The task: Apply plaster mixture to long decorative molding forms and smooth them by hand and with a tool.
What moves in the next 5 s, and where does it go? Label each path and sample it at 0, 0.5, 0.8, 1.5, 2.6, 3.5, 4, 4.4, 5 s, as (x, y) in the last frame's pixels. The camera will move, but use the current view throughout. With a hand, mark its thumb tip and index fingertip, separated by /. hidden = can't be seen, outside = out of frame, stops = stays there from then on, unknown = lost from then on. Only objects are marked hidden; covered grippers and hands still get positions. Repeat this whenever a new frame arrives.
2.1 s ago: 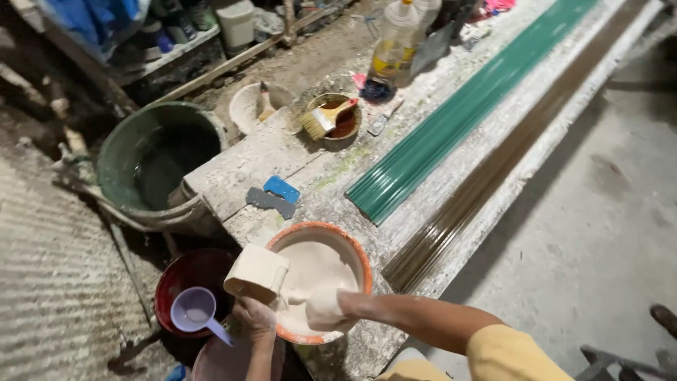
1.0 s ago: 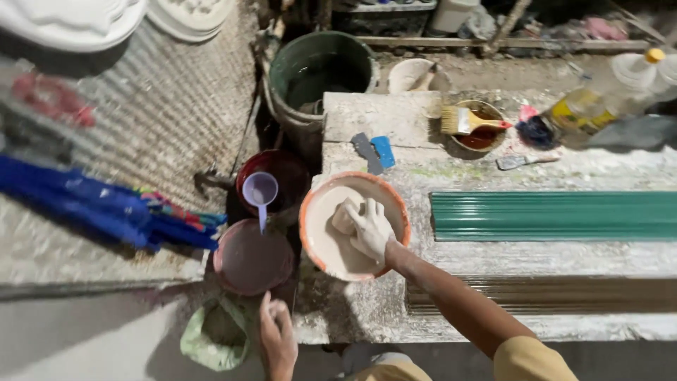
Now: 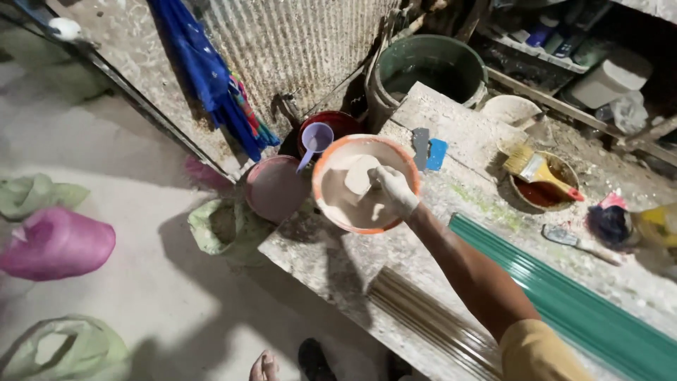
square plaster-coated scoop: (361, 177) (451, 212) (472, 240) (526, 262) outside outside outside outside outside
right hand: (376, 172)/(370, 173) (469, 204)/(458, 206) (490, 235)/(483, 234) (542, 257)/(534, 257) outside outside outside outside outside

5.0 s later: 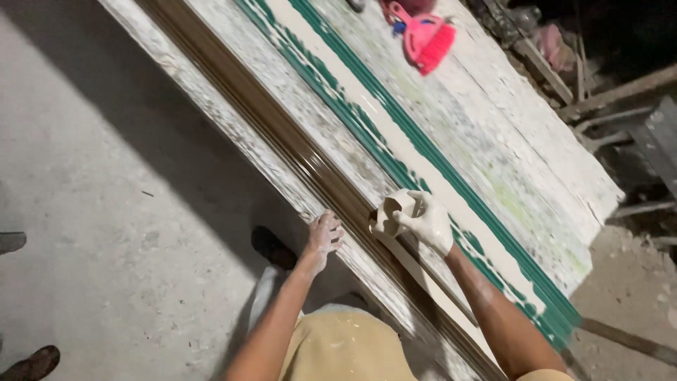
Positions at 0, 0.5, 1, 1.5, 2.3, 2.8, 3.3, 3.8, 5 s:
square plaster-coated scoop: (395, 214) (255, 58) outside outside outside (269, 86) (398, 226) (515, 366) (366, 65)
left hand: (327, 214)/(332, 216) (226, 120)/(238, 128) (99, 24)/(125, 39) outside (119, 19)/(138, 29) (222, 120)/(234, 128) (301, 192)/(308, 196) (349, 251)/(354, 252) (234, 168)/(243, 170)
right hand: (396, 216)/(411, 194) (253, 53)/(271, 36) outside outside outside (260, 77)/(295, 66) (393, 223)/(426, 215) (504, 361)/(537, 360) (359, 73)/(384, 46)

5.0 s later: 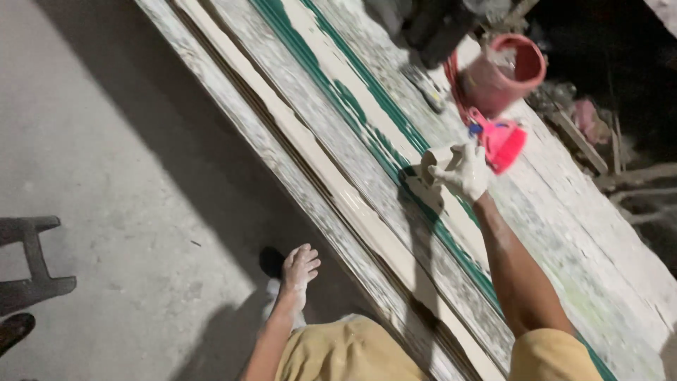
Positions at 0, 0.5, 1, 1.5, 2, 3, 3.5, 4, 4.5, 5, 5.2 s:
square plaster-coated scoop: (441, 166) outside outside outside outside hidden hidden hidden hidden hidden hidden
left hand: (303, 249)/(307, 246) (191, 203)/(201, 204) (118, 96)/(126, 109) (143, 22)/(159, 44) (147, 19)/(162, 38) (181, 8)/(194, 30) (241, 79)/(249, 85) (371, 193)/(370, 195) (434, 261)/(420, 246) (404, 248)/(392, 233) (391, 242)/(379, 227)
right hand: (434, 174)/(459, 151) outside outside outside outside outside (292, 40)/(292, 6) (421, 198)/(421, 163) (533, 348)/(529, 312) outside outside

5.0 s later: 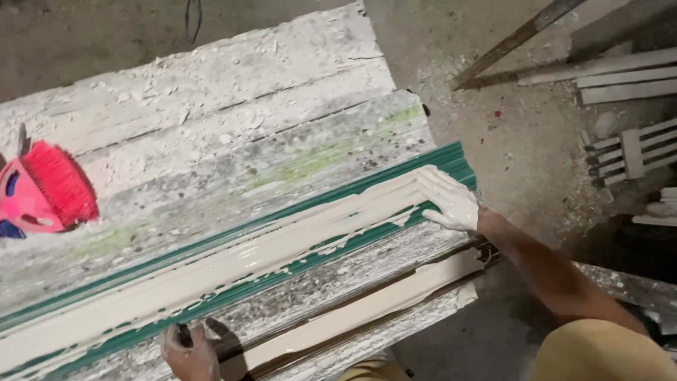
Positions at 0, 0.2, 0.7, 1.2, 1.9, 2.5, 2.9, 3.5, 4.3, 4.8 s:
left hand: (197, 321)/(176, 326) (194, 320)/(173, 325) (202, 331)/(187, 322) (154, 354)/(154, 333) (213, 339)/(206, 329) outside/(129, 378) outside outside outside outside
right hand: (425, 219)/(414, 187) (425, 188)/(433, 161) (385, 154)/(425, 165) (160, 255)/(211, 245) (440, 156)/(478, 162) (291, 207)/(337, 209) (117, 270)/(171, 268) outside outside outside

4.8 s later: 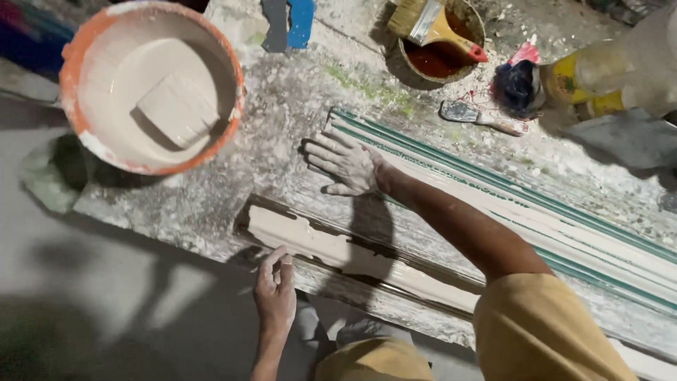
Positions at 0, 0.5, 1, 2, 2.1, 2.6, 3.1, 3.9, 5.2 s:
left hand: (288, 263)/(285, 254) (342, 299)/(336, 288) (333, 367)/(324, 357) (567, 353)/(553, 342) (583, 361)/(565, 347) outside outside (587, 318)/(574, 305) unknown
right hand: (327, 197)/(308, 162) (390, 237)/(376, 207) (260, 248)/(239, 213) outside/(639, 363) outside outside outside outside outside

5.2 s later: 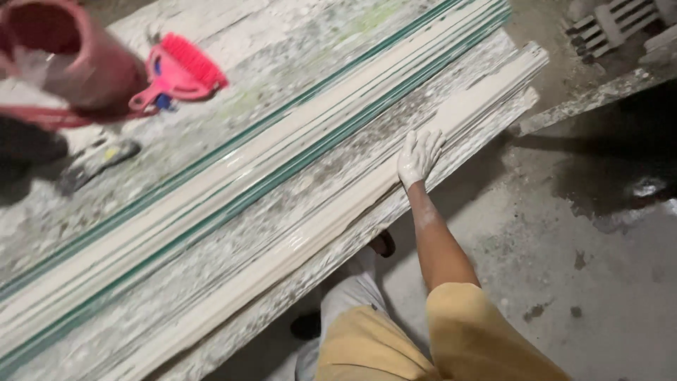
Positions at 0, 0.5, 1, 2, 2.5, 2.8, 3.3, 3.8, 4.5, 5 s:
right hand: (411, 136)/(428, 132) (304, 230)/(328, 218) (167, 353)/(204, 333) outside outside outside outside outside outside outside

